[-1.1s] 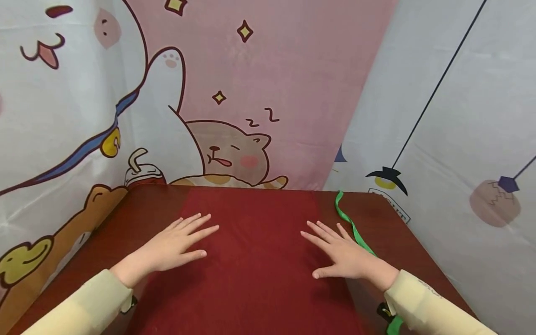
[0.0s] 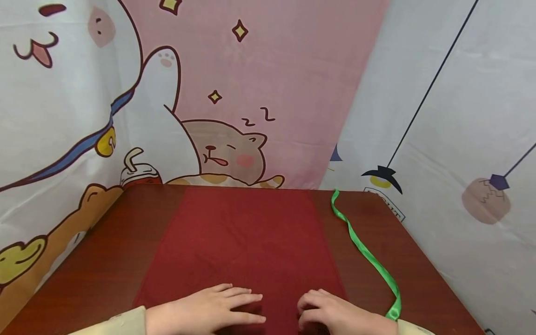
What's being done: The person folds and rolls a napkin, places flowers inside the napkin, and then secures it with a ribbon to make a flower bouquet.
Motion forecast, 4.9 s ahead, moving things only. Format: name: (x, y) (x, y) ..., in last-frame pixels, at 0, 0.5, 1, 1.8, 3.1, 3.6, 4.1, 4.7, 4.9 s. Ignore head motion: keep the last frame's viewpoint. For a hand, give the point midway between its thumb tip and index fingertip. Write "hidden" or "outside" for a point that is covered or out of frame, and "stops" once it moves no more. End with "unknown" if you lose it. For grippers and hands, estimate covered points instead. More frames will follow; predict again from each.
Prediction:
left hand: (257, 333) outside outside outside stops
right hand: outside outside outside (320, 330) (328, 319) (336, 322) (342, 313) (343, 295) (342, 290)

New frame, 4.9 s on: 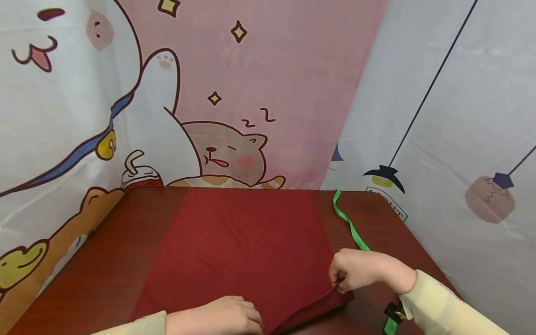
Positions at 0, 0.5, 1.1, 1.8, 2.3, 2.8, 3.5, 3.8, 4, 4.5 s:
dark red cloth napkin: (244, 252) (244, 252) (244, 253) (243, 252) (243, 250) (242, 248) (241, 245) (240, 243) stops
left hand: outside outside (255, 328) (257, 308) (252, 299) (247, 291) (237, 279) (234, 273) (231, 269) (224, 261)
right hand: (344, 292) (342, 282) (333, 266) (315, 243) (308, 230) (296, 220) (281, 204) (276, 197) (273, 193) (267, 183)

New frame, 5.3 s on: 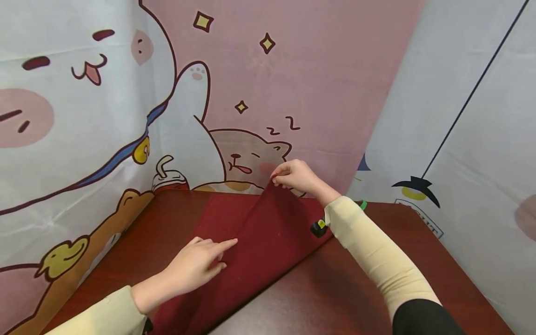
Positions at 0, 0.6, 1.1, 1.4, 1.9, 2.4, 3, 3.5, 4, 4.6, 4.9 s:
dark red cloth napkin: (257, 247) (252, 245) (246, 243) (243, 242) (238, 240) (234, 239) (232, 238) stops
left hand: (236, 254) (228, 249) (221, 243) (216, 242) (210, 236) (208, 234) (204, 233) (202, 237) stops
right hand: (279, 180) (267, 174) (260, 172) (256, 172) (251, 171) (245, 170) (238, 174) (238, 180) (234, 188) stops

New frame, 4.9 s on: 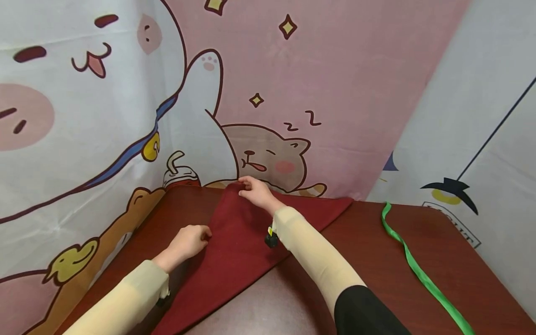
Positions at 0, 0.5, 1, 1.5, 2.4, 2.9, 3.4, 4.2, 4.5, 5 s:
left hand: (213, 239) (213, 239) (209, 245) (209, 245) (209, 245) (210, 246) (208, 253) (189, 305) (178, 321) (176, 325)
right hand: (244, 186) (243, 186) (239, 195) (238, 202) (235, 207) (239, 214) (245, 228) (205, 316) (194, 334) outside

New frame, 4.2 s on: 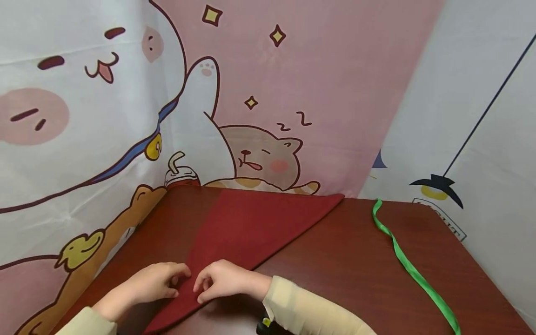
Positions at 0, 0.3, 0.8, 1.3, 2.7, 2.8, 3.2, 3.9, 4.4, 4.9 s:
left hand: (187, 290) (178, 304) (175, 307) (171, 310) (174, 305) (173, 303) (181, 294) (192, 294) (192, 298) (187, 297)
right hand: (202, 299) (192, 316) (191, 321) (191, 320) (195, 313) (194, 313) (196, 285) (203, 295) (202, 301) (204, 300)

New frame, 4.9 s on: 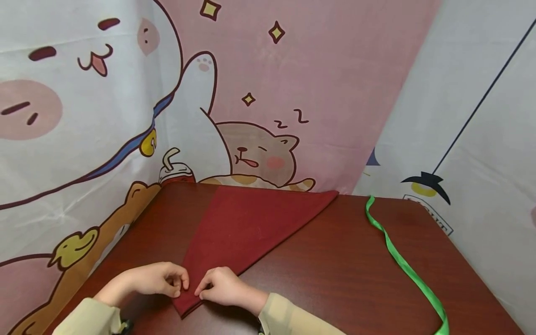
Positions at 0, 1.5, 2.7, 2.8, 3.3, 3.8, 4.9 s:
right hand: (203, 297) (200, 300) (201, 301) (201, 302) (197, 306) (195, 309) (202, 299)

